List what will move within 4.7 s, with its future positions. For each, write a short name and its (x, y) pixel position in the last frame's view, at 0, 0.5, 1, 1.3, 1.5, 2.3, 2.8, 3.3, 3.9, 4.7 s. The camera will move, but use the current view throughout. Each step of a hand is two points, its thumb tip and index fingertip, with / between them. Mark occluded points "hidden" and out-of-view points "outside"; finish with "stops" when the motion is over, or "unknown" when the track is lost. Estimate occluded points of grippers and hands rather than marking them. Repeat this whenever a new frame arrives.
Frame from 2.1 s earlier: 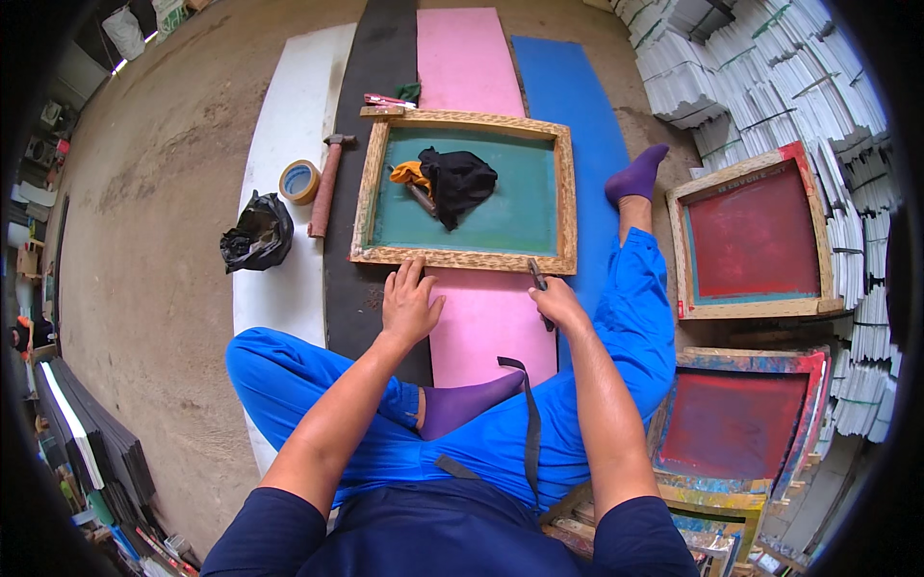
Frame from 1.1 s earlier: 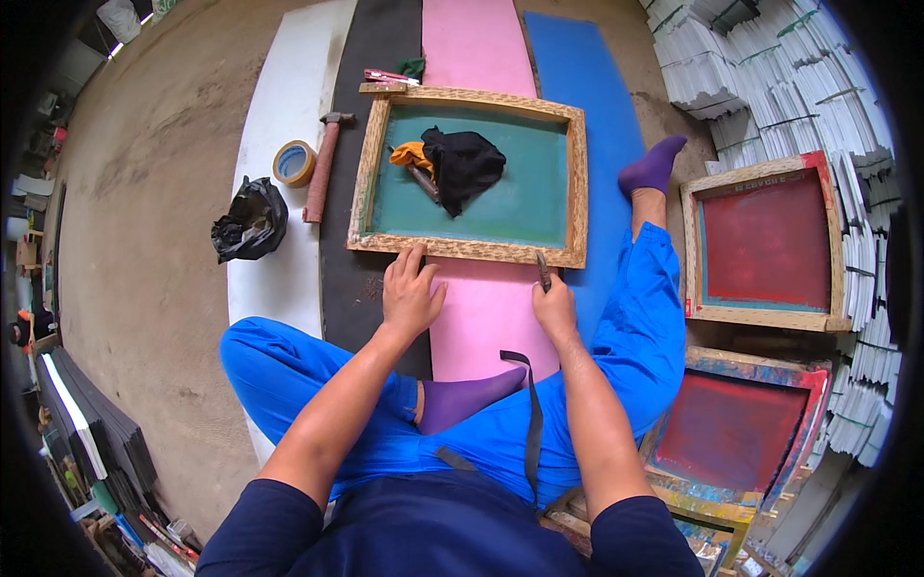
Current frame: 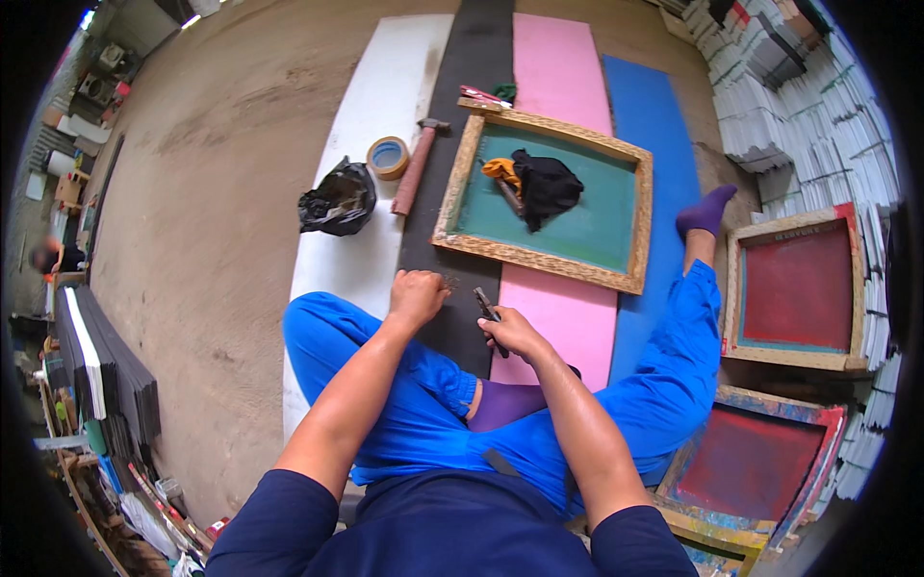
dark metal pliers: (489, 317) (605, 304) (611, 299) (612, 298) (607, 298) (515, 310) (488, 319) (595, 305) (606, 297) (579, 303)
left hand: (447, 292)/(439, 289) (519, 293)/(514, 273) (519, 293)/(514, 277) (519, 293)/(514, 278) (518, 293)/(512, 278) (495, 291)/(497, 279) (461, 288)/(455, 285) (492, 293)/(484, 282) (503, 292)/(496, 282) (504, 288)/(502, 277)
right hand: (480, 320)/(486, 326) (593, 302)/(596, 309) (599, 298)/(605, 305) (601, 300)/(605, 307) (605, 301)/(605, 304) (507, 318)/(509, 325) (475, 322)/(481, 329) (583, 302)/(586, 308) (595, 295)/(598, 303) (568, 303)/(571, 311)

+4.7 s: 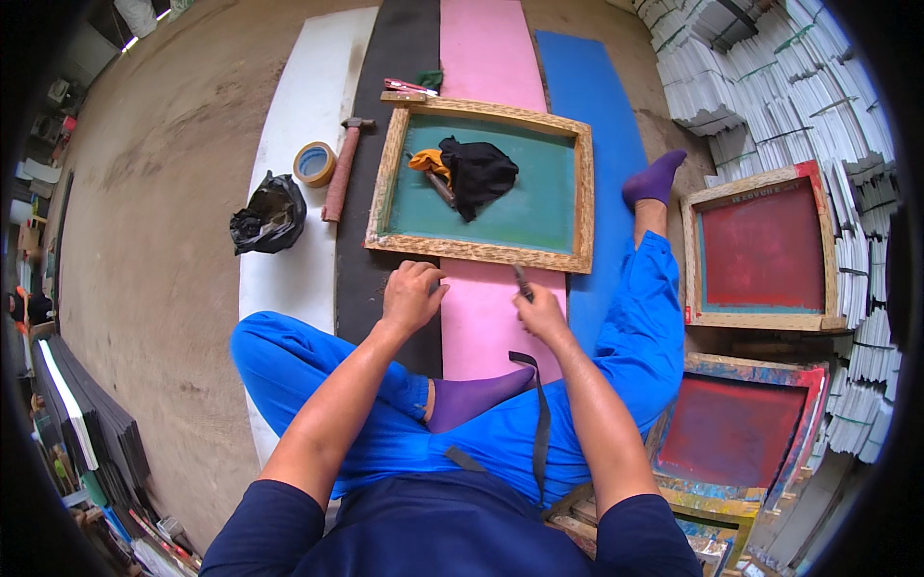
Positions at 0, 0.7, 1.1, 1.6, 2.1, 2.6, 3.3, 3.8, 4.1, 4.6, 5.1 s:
dark metal pliers: (527, 293) (437, 315) (537, 299) (546, 293) (542, 298) (539, 298) (534, 299) (466, 313) (425, 315) (432, 317) (545, 296)
left hand: (445, 288)/(442, 277) (392, 296)/(385, 294) (407, 289)/(395, 288) (439, 288)/(425, 287) (436, 289)/(423, 292) (440, 288)/(426, 291) (442, 285)/(429, 289) (437, 293)/(436, 281) (398, 293)/(399, 288) (389, 297)/(380, 292) (433, 291)/(417, 289)
right hand: (515, 295)/(520, 302) (422, 317)/(431, 327) (525, 296)/(530, 306) (533, 290)/(541, 305) (529, 294)/(537, 305) (529, 291)/(533, 301) (524, 288)/(526, 300) (452, 321)/(458, 326) (416, 330)/(417, 329) (426, 320)/(426, 318) (534, 293)/(537, 296)

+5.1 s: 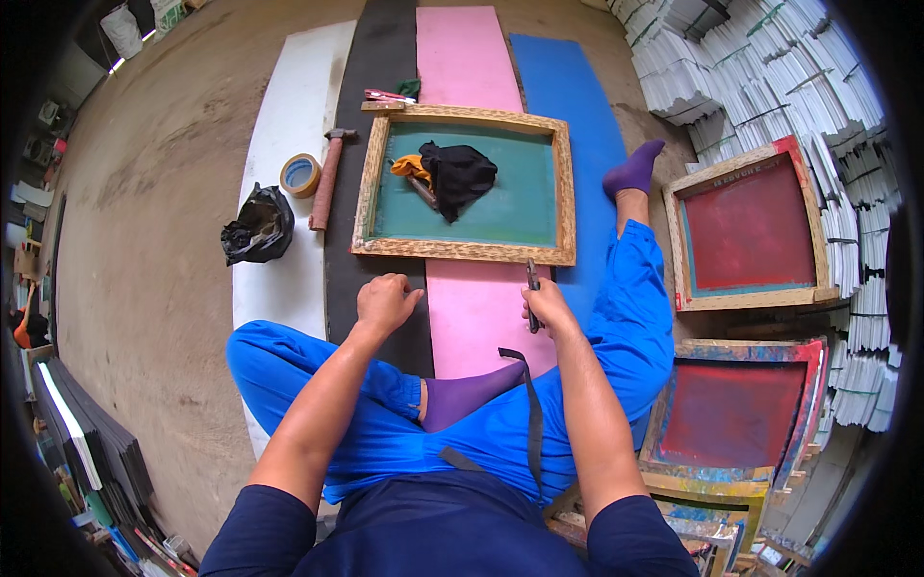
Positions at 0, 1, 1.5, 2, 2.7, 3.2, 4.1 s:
dark metal pliers: (533, 291) (539, 290) (524, 293) (457, 310) (478, 306) (530, 293) (535, 288)
left hand: (421, 293)/(405, 292) (430, 294)/(417, 297) (435, 294)/(422, 296) (422, 295)/(421, 280) (384, 305)/(370, 304) (404, 297)/(388, 299) (407, 293)/(392, 297)
right hand: (521, 289)/(525, 293) (530, 290)/(535, 303) (515, 286)/(514, 296) (443, 314)/(450, 324) (466, 309)/(470, 313) (518, 290)/(519, 293) (523, 283)/(527, 300)

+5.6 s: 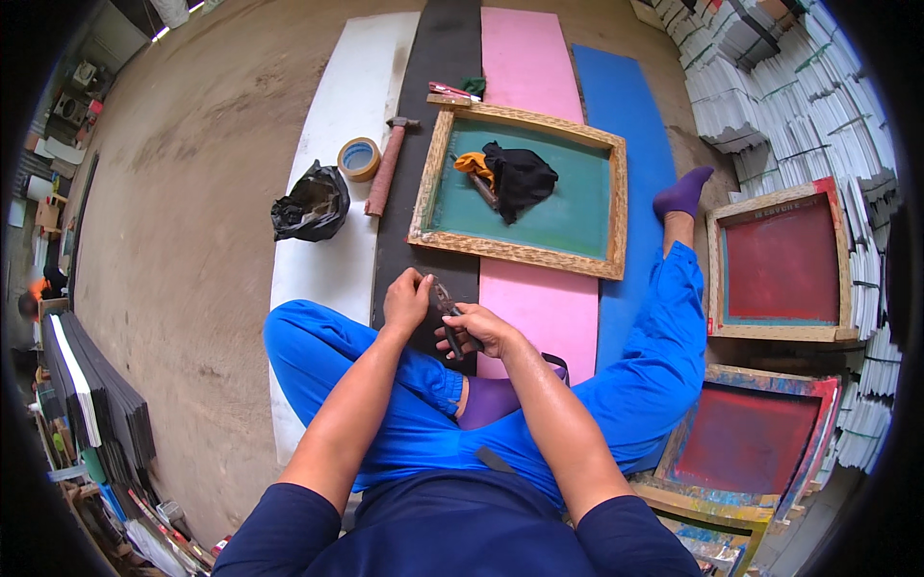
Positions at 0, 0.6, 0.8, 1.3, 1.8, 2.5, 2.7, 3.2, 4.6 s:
dark metal pliers: (449, 313) (560, 303) (564, 301) (565, 297) (567, 296) (552, 300) (514, 304) (446, 306) (575, 294)
left hand: (431, 277)/(419, 283) (458, 286)/(449, 279) (457, 287)/(447, 281) (457, 287)/(448, 283) (458, 287)/(450, 285) (453, 283)/(447, 280) (457, 282)/(452, 279) (432, 273)/(429, 277) (480, 296)/(473, 294)
right hand: (445, 316)/(441, 315) (552, 300)/(552, 306) (554, 298)/(554, 304) (555, 294)/(558, 300) (558, 295)/(557, 307) (541, 292)/(542, 303) (501, 303)/(505, 313) (438, 312)/(437, 314) (566, 298)/(569, 307)

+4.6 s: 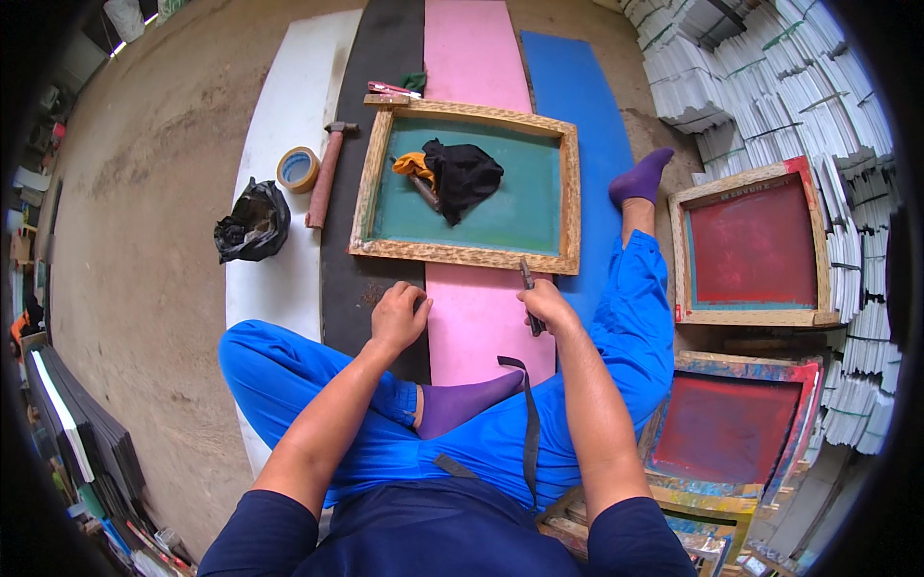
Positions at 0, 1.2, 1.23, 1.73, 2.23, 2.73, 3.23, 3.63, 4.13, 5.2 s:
dark metal pliers: (530, 290) (469, 313) (460, 315) (400, 318) (466, 309) (534, 291) (534, 289) (530, 293) (428, 315) (531, 291)
left hand: (429, 301)/(422, 300) (427, 297)/(424, 290) (424, 295)/(421, 288) (375, 287)/(370, 289) (397, 293)/(386, 299) (428, 298)/(419, 301) (426, 297)/(417, 302) (425, 295)/(416, 299) (404, 288)/(403, 286) (434, 295)/(427, 294)
right hand: (520, 295)/(525, 304) (457, 320)/(462, 323) (448, 324)/(453, 326) (393, 330)/(392, 328) (454, 308)/(458, 311) (523, 291)/(527, 295) (523, 290)/(527, 294) (518, 293)/(517, 292) (421, 327)/(422, 329) (518, 289)/(522, 295)

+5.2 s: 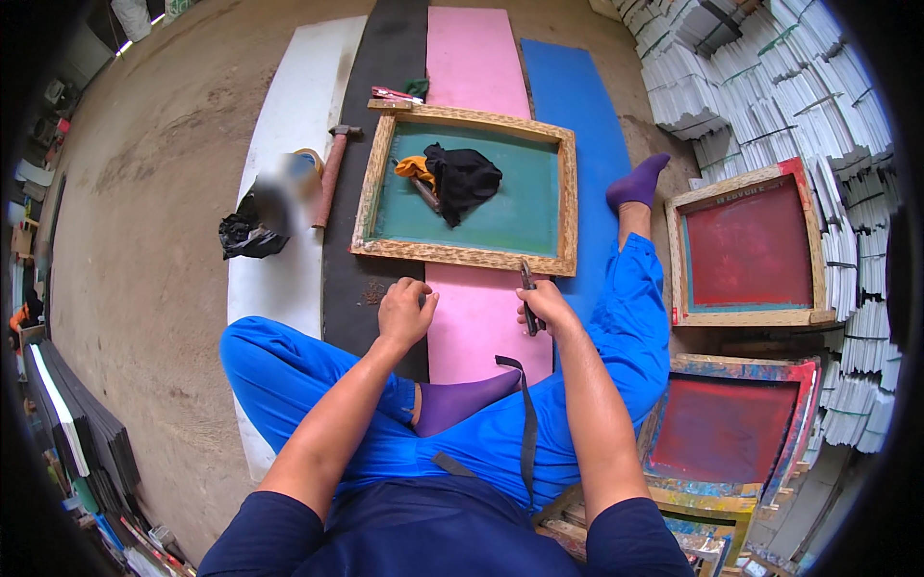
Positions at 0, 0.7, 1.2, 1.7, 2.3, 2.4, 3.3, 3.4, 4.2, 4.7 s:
dark metal pliers: (530, 293) (534, 290) (529, 293) (537, 291) (534, 291) (532, 293) (422, 319) (414, 320) (530, 292) (538, 288)
left hand: (435, 296)/(427, 294) (431, 300)/(424, 301) (429, 300)/(422, 301) (430, 297)/(425, 299) (432, 295)/(427, 297) (433, 295)/(427, 297) (408, 289)/(413, 298) (393, 286)/(399, 294) (401, 290)/(394, 289) (411, 292)/(405, 293)
right hand: (517, 291)/(520, 297) (520, 287)/(526, 293) (517, 291)/(521, 297) (526, 284)/(532, 297) (526, 290)/(528, 303) (523, 290)/(523, 305) (413, 329)/(426, 327) (405, 332)/(414, 334) (519, 292)/(525, 298) (526, 287)/(534, 298)

